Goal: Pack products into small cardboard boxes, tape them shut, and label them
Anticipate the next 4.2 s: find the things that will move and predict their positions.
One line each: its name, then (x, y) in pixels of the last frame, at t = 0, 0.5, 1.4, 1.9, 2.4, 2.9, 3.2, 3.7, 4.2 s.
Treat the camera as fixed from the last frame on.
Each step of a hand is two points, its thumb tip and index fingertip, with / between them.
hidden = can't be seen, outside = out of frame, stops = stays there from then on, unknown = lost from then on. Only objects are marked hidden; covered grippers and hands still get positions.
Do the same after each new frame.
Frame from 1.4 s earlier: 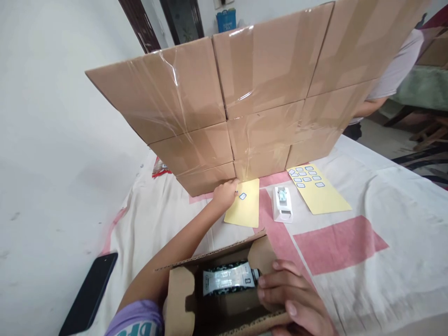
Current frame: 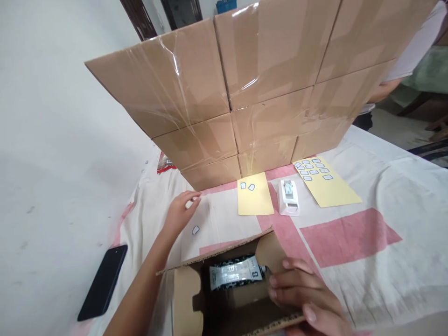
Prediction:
small cardboard box: (234, 289) (231, 291) (241, 266) (241, 280) (237, 303) (231, 302) (234, 318) (234, 310) (235, 304)
blue-bordered white label: (195, 230) (195, 231) (261, 185) stops
left hand: (202, 198)/(205, 195) (195, 231)/(196, 232) (265, 185)/(260, 184) (264, 186)/(260, 184) (153, 293)/(172, 281) (179, 287)/(162, 253) (179, 299)/(193, 275) (245, 318)/(236, 278) (244, 324)/(234, 284)
right hand: (297, 334)/(300, 311) (291, 326)/(288, 309) (304, 319)/(304, 305) outside/(307, 307) (291, 318)/(304, 299) (287, 304)/(274, 290) (291, 311)/(286, 279) (290, 306)/(273, 288) (303, 203)/(300, 202)

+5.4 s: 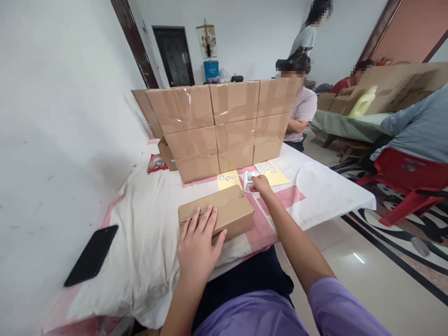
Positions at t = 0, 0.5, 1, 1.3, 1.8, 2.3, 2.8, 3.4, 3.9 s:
right hand: (249, 175)/(250, 176) (249, 182)/(251, 188) (250, 188)/(250, 192) stops

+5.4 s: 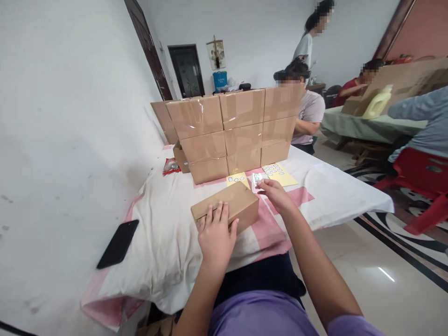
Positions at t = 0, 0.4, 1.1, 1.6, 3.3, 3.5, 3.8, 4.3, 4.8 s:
small cardboard box: (225, 210) (223, 211) (222, 210) (222, 209) (214, 207) (214, 207) (213, 203) (210, 193) (209, 196)
blue-bordered white label: (230, 178) (230, 178) (230, 178) (230, 178) (230, 178) (228, 175) (241, 177) (237, 195) (234, 196)
strip of clear tape: (256, 189) (234, 194) (233, 195) hidden (219, 181) stops
right hand: (254, 184)/(257, 190) (233, 193)/(237, 199) (232, 192)/(235, 200) (229, 194)/(238, 191) (233, 178)/(232, 176) (231, 173)/(229, 175) (238, 177)/(242, 179) (237, 193)/(239, 194) (235, 195)/(237, 196)

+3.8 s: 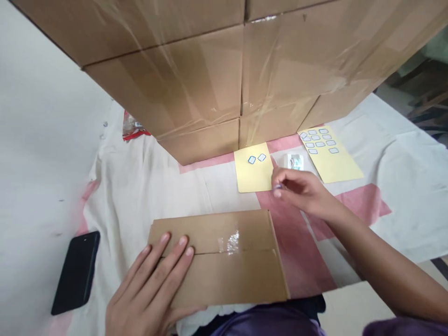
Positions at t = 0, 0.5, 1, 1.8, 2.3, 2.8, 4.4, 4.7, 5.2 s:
small cardboard box: (216, 259) (206, 224) (204, 226) (207, 225) (205, 225) (204, 224) (200, 219) stops
blue-bordered white label: (278, 187) (260, 216) (254, 214) hidden hidden hidden (294, 237) stops
left hand: (192, 282)/(190, 249) (193, 253)/(181, 221) (185, 253)/(177, 224) (193, 252)/(187, 221) (191, 257)/(181, 224) (193, 256)/(181, 223) (304, 254)/(288, 244) (296, 252)/(301, 247) (300, 249)/(299, 248)
right hand: (271, 189)/(279, 194) (262, 215)/(266, 217) (256, 213)/(261, 216) (256, 207)/(244, 189) (262, 203)/(255, 206) (263, 203)/(257, 207) (297, 228)/(297, 225) (303, 230)/(299, 224) (304, 231)/(300, 228)

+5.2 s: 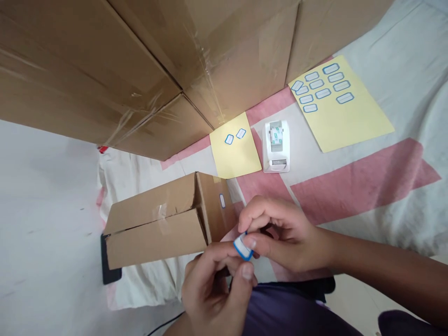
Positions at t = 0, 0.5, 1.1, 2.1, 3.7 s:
blue-bordered white label: (243, 246) (242, 245) (242, 242) (239, 237) hidden
left hand: (247, 259)/(247, 257) (246, 259)/(248, 264) (245, 255)/(249, 256) (237, 249)/(247, 253) unknown
right hand: (243, 242)/(245, 235) (242, 242)/(241, 235) (243, 239)/(251, 234) (250, 245)/(247, 244) (270, 193)/(271, 194)

